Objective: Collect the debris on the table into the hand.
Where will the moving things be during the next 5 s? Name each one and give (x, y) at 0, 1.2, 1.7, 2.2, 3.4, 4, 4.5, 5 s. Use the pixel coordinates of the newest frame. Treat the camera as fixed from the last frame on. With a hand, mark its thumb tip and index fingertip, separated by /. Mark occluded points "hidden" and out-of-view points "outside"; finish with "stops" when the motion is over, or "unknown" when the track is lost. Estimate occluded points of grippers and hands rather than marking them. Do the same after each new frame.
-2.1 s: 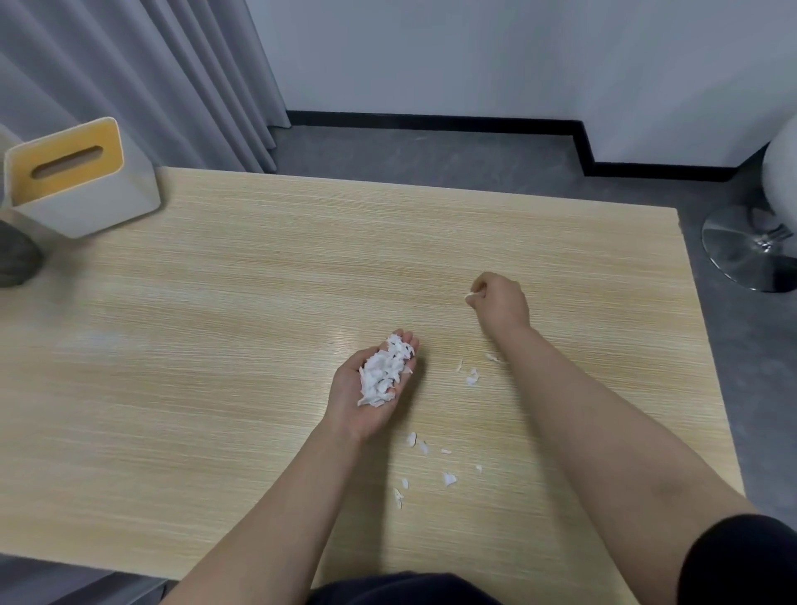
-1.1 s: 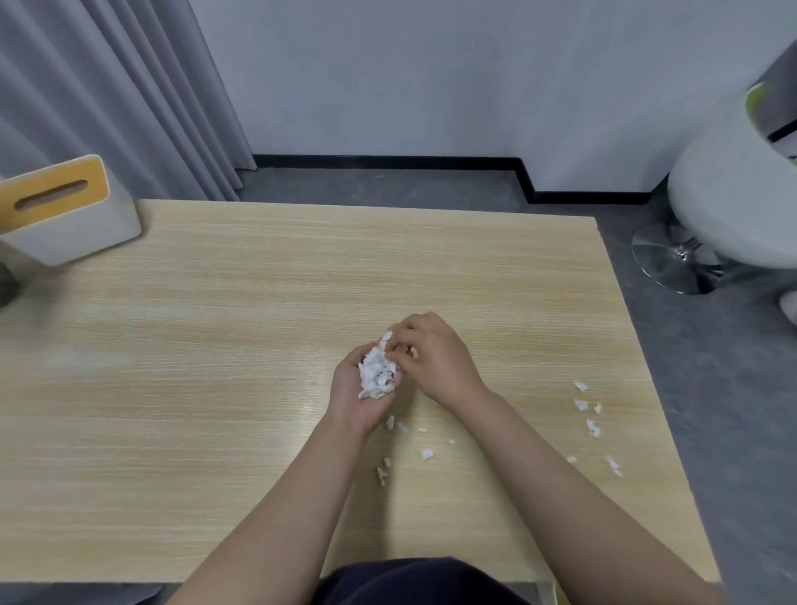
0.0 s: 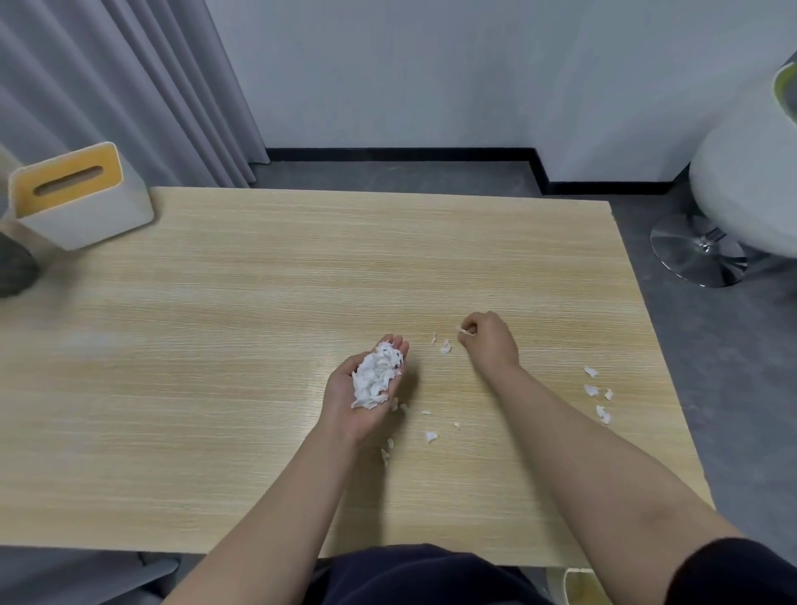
pile of white paper scraps: (376, 375) (380, 386) (376, 388) (363, 394) (361, 399) (345, 401) (321, 420) (326, 432)
left hand: (389, 363)/(398, 341) (398, 356)/(408, 355) (376, 368)/(398, 354) (368, 376)/(380, 364) (361, 379)/(376, 370) (355, 387)/(369, 362) (319, 406)/(342, 373) (332, 423)/(352, 386)
right hand: (462, 333)/(463, 330) (397, 359)/(391, 357) (441, 351)/(448, 336) (437, 343)/(433, 349) (369, 373)/(364, 375) (378, 372)/(371, 363) (384, 400)/(397, 388) (409, 388)/(400, 389)

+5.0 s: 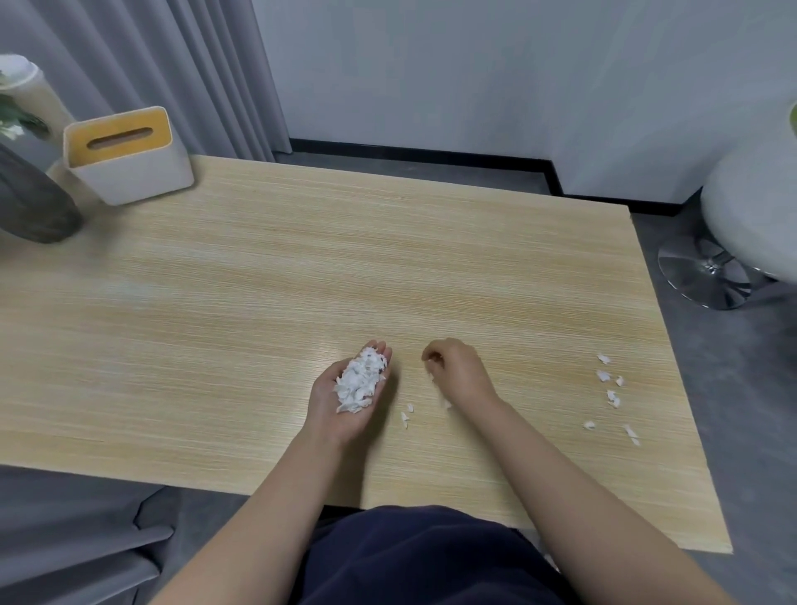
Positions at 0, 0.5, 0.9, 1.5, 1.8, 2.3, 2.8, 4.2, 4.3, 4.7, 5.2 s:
pile of white paper scraps: (360, 380) (371, 389) (374, 382) (364, 370) (367, 374) (371, 378) (377, 375) (390, 398) (390, 399) (383, 394) (379, 399)
left hand: (371, 367)/(384, 344) (393, 355)/(388, 354) (385, 361)/(385, 354) (377, 356)/(386, 333) (377, 360)/(387, 337) (377, 365)/(392, 340) (384, 368)/(404, 353) (404, 390)/(416, 362) (407, 388)/(417, 363) (399, 375)/(408, 360) (408, 369)/(412, 359)
right hand: (432, 357)/(423, 358) (365, 364)/(354, 362) (371, 356)/(362, 354) (414, 379)/(413, 372) (400, 415)/(409, 390) (408, 400)/(406, 403) (371, 395)/(367, 395) (450, 406)/(447, 406) (451, 404)/(446, 407) (421, 373)/(415, 369) (386, 392)/(377, 390)

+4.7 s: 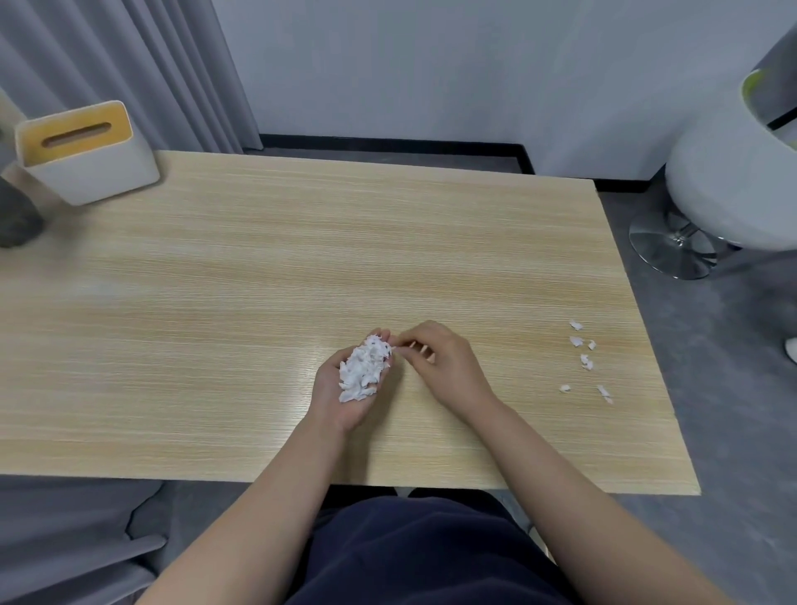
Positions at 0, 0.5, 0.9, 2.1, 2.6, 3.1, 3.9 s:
pile of white paper scraps: (364, 369) (360, 376) (366, 366) hidden (469, 349) (502, 332) (532, 337)
right hand: (399, 347)/(393, 344) (366, 367)/(357, 367) (419, 340)/(414, 338) (416, 340)/(412, 340) (500, 327)/(492, 322) (578, 337)/(577, 314) (576, 332)/(567, 332)

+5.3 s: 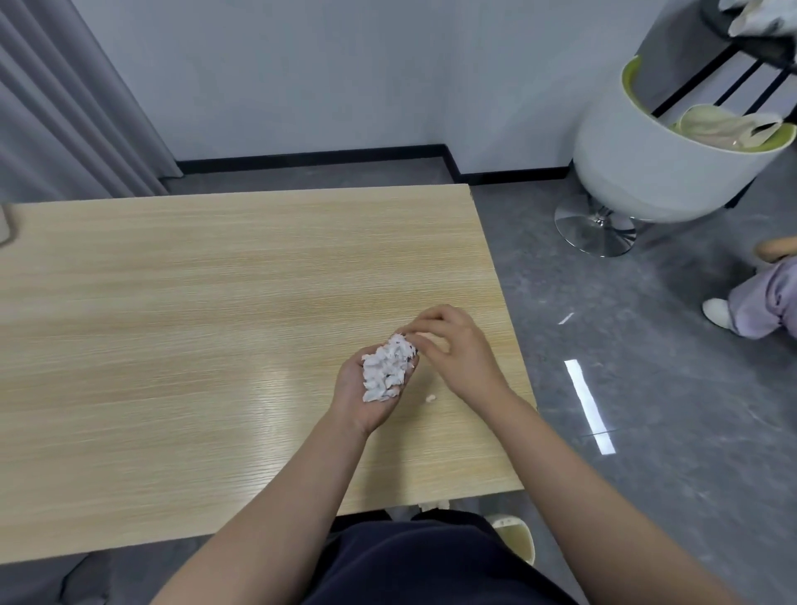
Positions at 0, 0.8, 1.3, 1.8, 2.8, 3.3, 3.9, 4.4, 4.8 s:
pile of white paper scraps: (387, 368) (372, 377) (371, 386) (364, 395) (365, 411) (373, 404) (379, 384) stops
left hand: (383, 350)/(396, 338) (369, 362)/(399, 346) (373, 367)/(397, 353) (363, 381)/(386, 365) (391, 373)/(409, 354) (390, 373)/(409, 358) (377, 372)/(403, 355) (371, 374)/(397, 356) (376, 375)/(397, 359)
right hand: (408, 334)/(402, 330) (462, 352)/(456, 351) (452, 370)/(447, 360) (463, 364)/(456, 366) (352, 391)/(354, 385) (367, 385)/(365, 377) (473, 395)/(469, 381) (475, 394)/(467, 396) (407, 363)/(404, 359)

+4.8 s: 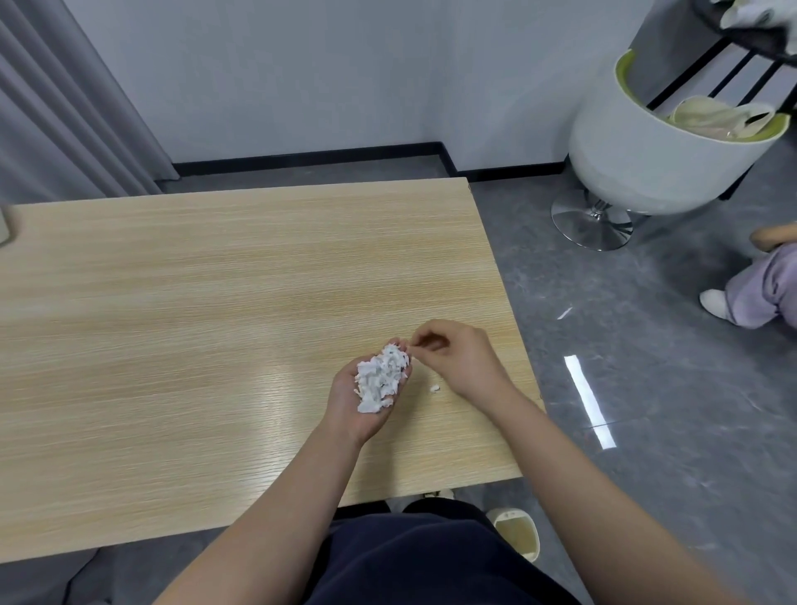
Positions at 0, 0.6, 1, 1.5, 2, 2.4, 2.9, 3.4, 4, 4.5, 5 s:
pile of white paper scraps: (381, 378) (377, 391) (379, 380) (371, 381) (365, 372) (372, 368) (404, 353) (449, 349) (582, 462) (628, 541) (569, 533)
left hand: (380, 365)/(401, 349) (397, 367)/(404, 361) (380, 365)/(405, 349) (373, 365)/(398, 348) (376, 353)/(387, 340) (383, 349)/(394, 331) (404, 339)/(425, 323) (454, 337)/(486, 332) (603, 457)/(649, 474) (658, 543)/(704, 566) (594, 542)/(611, 548)
right hand: (411, 351)/(408, 347) (376, 368)/(371, 365) (443, 371)/(440, 368) (434, 382)/(435, 381) (382, 363)/(379, 361) (398, 348)/(392, 335) (454, 336)/(455, 306) (521, 359)/(541, 333) (672, 555)/(708, 536) outside (594, 597)/(622, 596)

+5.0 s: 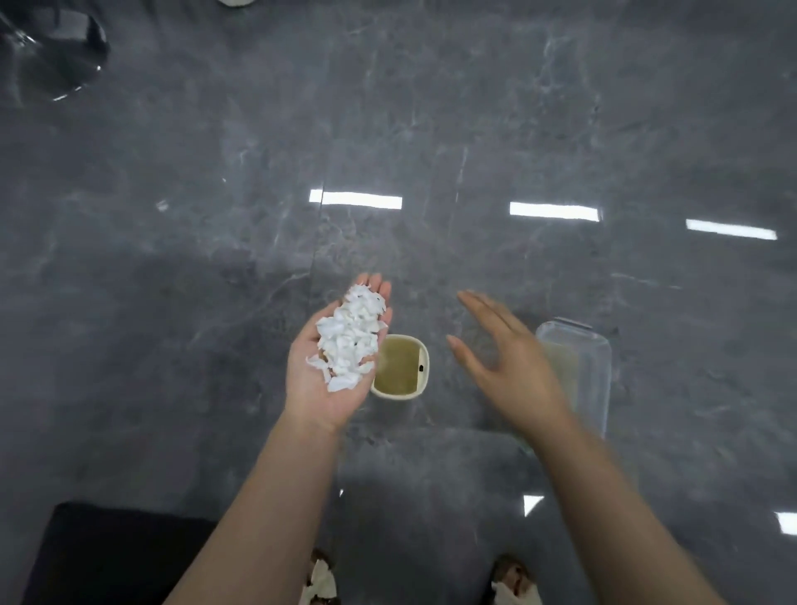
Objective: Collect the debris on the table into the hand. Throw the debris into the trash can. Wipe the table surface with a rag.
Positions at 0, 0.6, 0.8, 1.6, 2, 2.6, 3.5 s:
pile of white paper scraps: (349, 337) (382, 350) (389, 349) (398, 373) stops
green knitted rag: (559, 434) (559, 434) (559, 434) (559, 434) (559, 434) (546, 443) (517, 381)
left hand: (352, 310)/(376, 278) (376, 341)/(393, 331) (383, 340)/(398, 334) (398, 336)/(412, 340) (473, 353)/(476, 356) (548, 416)/(547, 414) (503, 363)/(505, 359)
right hand: (448, 338)/(457, 290) (412, 351)/(407, 332) (408, 358)/(403, 340) (420, 366)/(415, 348) (486, 378)/(487, 364) (557, 417)/(560, 429) (523, 365)/(523, 348)

